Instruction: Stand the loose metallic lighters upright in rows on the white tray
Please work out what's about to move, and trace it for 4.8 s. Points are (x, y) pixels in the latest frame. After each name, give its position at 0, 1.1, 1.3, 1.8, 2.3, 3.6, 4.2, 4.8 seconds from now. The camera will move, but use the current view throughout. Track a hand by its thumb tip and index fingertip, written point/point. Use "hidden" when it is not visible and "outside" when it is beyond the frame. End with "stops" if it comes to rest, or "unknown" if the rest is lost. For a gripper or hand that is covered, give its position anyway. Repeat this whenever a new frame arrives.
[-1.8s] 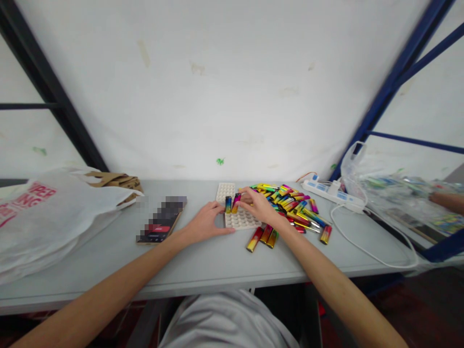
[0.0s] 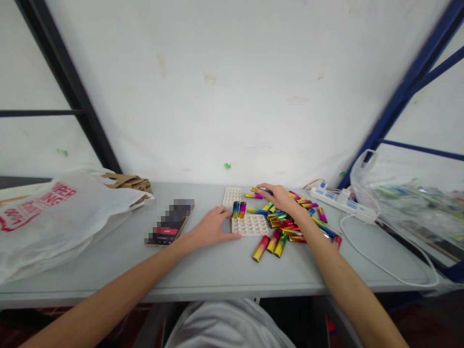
blue-gold metallic lighter: (260, 191) (261, 198) (259, 197) (259, 199) (255, 207) (249, 209) stops
right hand: (260, 192)/(255, 191) (252, 196)/(261, 205) (250, 195)/(259, 205) (250, 195)/(257, 204) (249, 200)/(257, 209) (254, 210)/(255, 208) (264, 185)/(263, 196) (256, 190)/(265, 201)

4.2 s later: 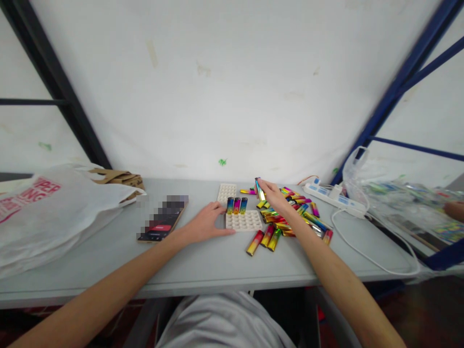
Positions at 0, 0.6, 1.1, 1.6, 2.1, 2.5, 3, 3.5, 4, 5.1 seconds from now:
blue-gold metallic lighter: (259, 189) (260, 190) (261, 191) (254, 196) (251, 204) stops
magenta-gold metallic lighter: (247, 191) (247, 191) (247, 191) (247, 191) (247, 191) (247, 191) (251, 182) (262, 188) (260, 193) (257, 205)
right hand: (258, 181)/(257, 192) (251, 186)/(259, 197) (253, 187)/(259, 198) (250, 191)/(257, 200) (249, 207)/(255, 211) (253, 193)/(251, 191) (253, 184)/(253, 183) (260, 182)/(257, 185) (252, 193)/(260, 200) (254, 197)/(261, 206)

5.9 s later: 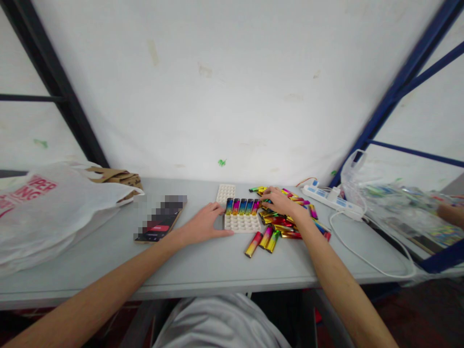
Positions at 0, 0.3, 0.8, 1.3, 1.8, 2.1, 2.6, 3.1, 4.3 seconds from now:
green-gold metallic lighter: hidden (263, 196) (272, 182) (269, 181) (260, 194) (258, 194) (243, 204) (233, 203) (233, 203)
red-gold metallic lighter: (253, 245) (253, 245) (253, 245) (253, 245) (253, 245) (253, 245) (253, 245) (253, 245) (255, 208)
left hand: (233, 233)/(228, 217) (233, 233)/(228, 217) (235, 231)/(228, 215) (239, 224)/(232, 212) stops
right hand: (263, 204)/(260, 203) (260, 200)/(258, 199) (263, 182)/(263, 183) (263, 178)/(263, 185) (251, 191)/(260, 201) (250, 193)/(258, 202) (240, 203)/(246, 209) (237, 205)/(239, 208) (255, 211)/(252, 208)

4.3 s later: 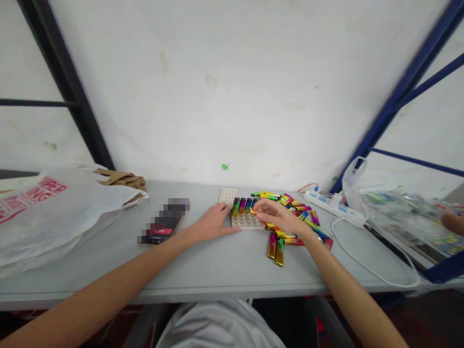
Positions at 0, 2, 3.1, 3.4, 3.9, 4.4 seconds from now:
red-gold metallic lighter: (257, 213) (259, 207) (242, 209) stops
green-gold metallic lighter: (257, 195) (257, 195) (257, 195) (257, 195) (256, 196) (272, 186)
right hand: (257, 216)/(254, 213) (256, 194)/(256, 212) (240, 209)/(248, 210) (263, 188)/(264, 193) (254, 198)/(250, 198) (270, 179)/(267, 181)

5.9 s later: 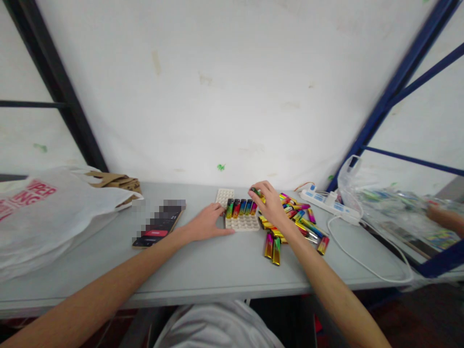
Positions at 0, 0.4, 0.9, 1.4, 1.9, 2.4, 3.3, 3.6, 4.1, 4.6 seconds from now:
green-gold metallic lighter: (259, 194) (243, 211) stops
gold metallic lighter: hidden hidden hidden hidden hidden (269, 192) (268, 180) (278, 186) (273, 191) (268, 195)
right hand: (251, 192)/(249, 191) (238, 206)/(244, 206) (239, 207)/(250, 210) (240, 209)/(249, 212) (242, 199)/(254, 206) (268, 191)/(265, 190) (270, 183)/(266, 179) (278, 176)/(274, 185) (271, 182)/(274, 195) (266, 185)/(270, 198)

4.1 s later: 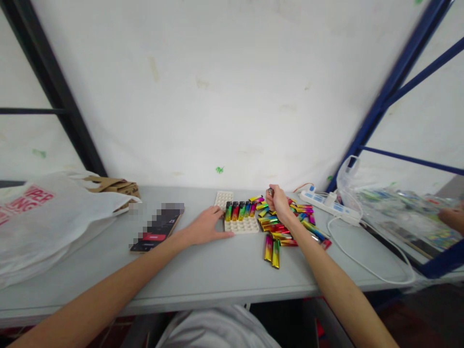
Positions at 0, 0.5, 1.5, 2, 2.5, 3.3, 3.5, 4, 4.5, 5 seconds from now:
gold metallic lighter: (272, 193) (267, 197) (254, 211) (249, 212) stops
gold metallic lighter: hidden hidden hidden hidden hidden (263, 205) (266, 193) (271, 193) (272, 193) (268, 197)
right hand: (269, 184)/(273, 197) (265, 187)/(269, 201) (250, 205)/(256, 205) (246, 211)/(251, 211) (251, 201)/(260, 206) (263, 206)/(261, 204) (266, 196)/(265, 192) (269, 186)/(265, 193) (265, 191)/(271, 201) (260, 193)/(266, 205)

